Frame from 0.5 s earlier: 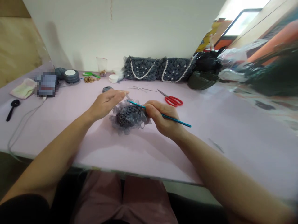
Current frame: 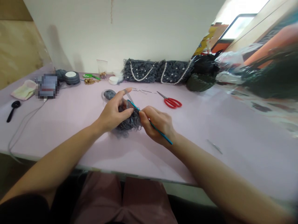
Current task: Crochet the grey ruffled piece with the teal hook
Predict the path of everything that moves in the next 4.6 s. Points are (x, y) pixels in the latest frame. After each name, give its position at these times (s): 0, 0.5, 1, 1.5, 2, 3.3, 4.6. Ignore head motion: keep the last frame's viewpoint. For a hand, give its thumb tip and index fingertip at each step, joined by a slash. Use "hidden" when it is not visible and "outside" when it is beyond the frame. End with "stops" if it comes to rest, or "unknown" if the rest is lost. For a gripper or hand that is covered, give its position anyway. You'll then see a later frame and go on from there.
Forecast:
teal crochet hook: (150, 122) (154, 120) (148, 118) (148, 119) (149, 124) (147, 131) (156, 115)
grey ruffled crochet piece: (127, 121) (129, 116) (131, 121) (127, 125) (121, 124) (110, 125) (130, 116)
left hand: (133, 110)/(132, 89) (128, 107)/(133, 91) (137, 112)/(136, 92) (139, 114)/(140, 98) (133, 117)/(138, 101) (117, 120)/(129, 109) (124, 98)/(122, 97)
right hand: (139, 113)/(146, 123) (143, 112)/(145, 121) (140, 111)/(144, 119) (140, 115)/(142, 121) (139, 120)/(141, 124) (134, 127)/(137, 131) (145, 106)/(147, 117)

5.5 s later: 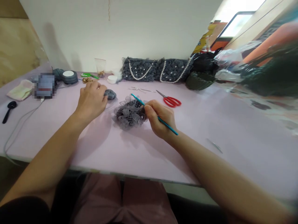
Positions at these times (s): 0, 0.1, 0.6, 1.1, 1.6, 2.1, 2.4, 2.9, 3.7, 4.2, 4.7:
teal crochet hook: (154, 114) (153, 115) (154, 118) (151, 117) (154, 115) (153, 116) (153, 115) (154, 118) (151, 116) (153, 118) (149, 119)
left hand: (107, 96)/(108, 93) (116, 100)/(120, 96) (128, 106)/(131, 99) (117, 86)/(122, 83) (122, 106)/(123, 106) (124, 109)/(127, 110) (124, 108)/(129, 105) (121, 108)/(132, 103) (118, 103)/(127, 100) (112, 113)/(138, 102) (117, 106)/(131, 101)
right hand: (145, 105)/(146, 116) (145, 107)/(145, 117) (144, 109)/(142, 118) (143, 109)/(142, 119) (145, 107)/(145, 118) (144, 108)/(145, 118) (144, 107)/(145, 118) (143, 108)/(146, 119) (142, 108)/(145, 119) (141, 109)/(144, 119) (138, 111)/(143, 121)

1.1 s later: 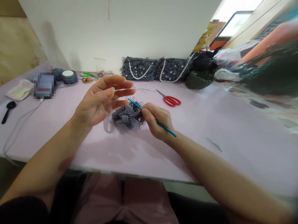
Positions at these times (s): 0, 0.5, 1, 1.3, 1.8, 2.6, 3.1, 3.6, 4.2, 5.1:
teal crochet hook: (152, 117) (154, 115) (154, 115) (154, 115) (155, 117) (152, 116) (154, 118) (150, 119) (157, 113) (154, 115)
left hand: (119, 85)/(123, 83) (122, 105)/(124, 106) (124, 109)/(128, 109) (125, 108)/(130, 105) (122, 108)/(133, 103) (119, 103)/(127, 99) (113, 113)/(140, 102) (118, 106)/(132, 101) (118, 107)/(136, 101) (128, 100)/(134, 86)
right hand: (143, 109)/(143, 119) (145, 107)/(145, 117) (145, 107)/(146, 118) (145, 106)/(146, 117) (144, 108)/(146, 118) (142, 108)/(145, 118) (141, 109)/(145, 119) (139, 111)/(143, 121) (143, 102)/(147, 115) (144, 104)/(144, 117)

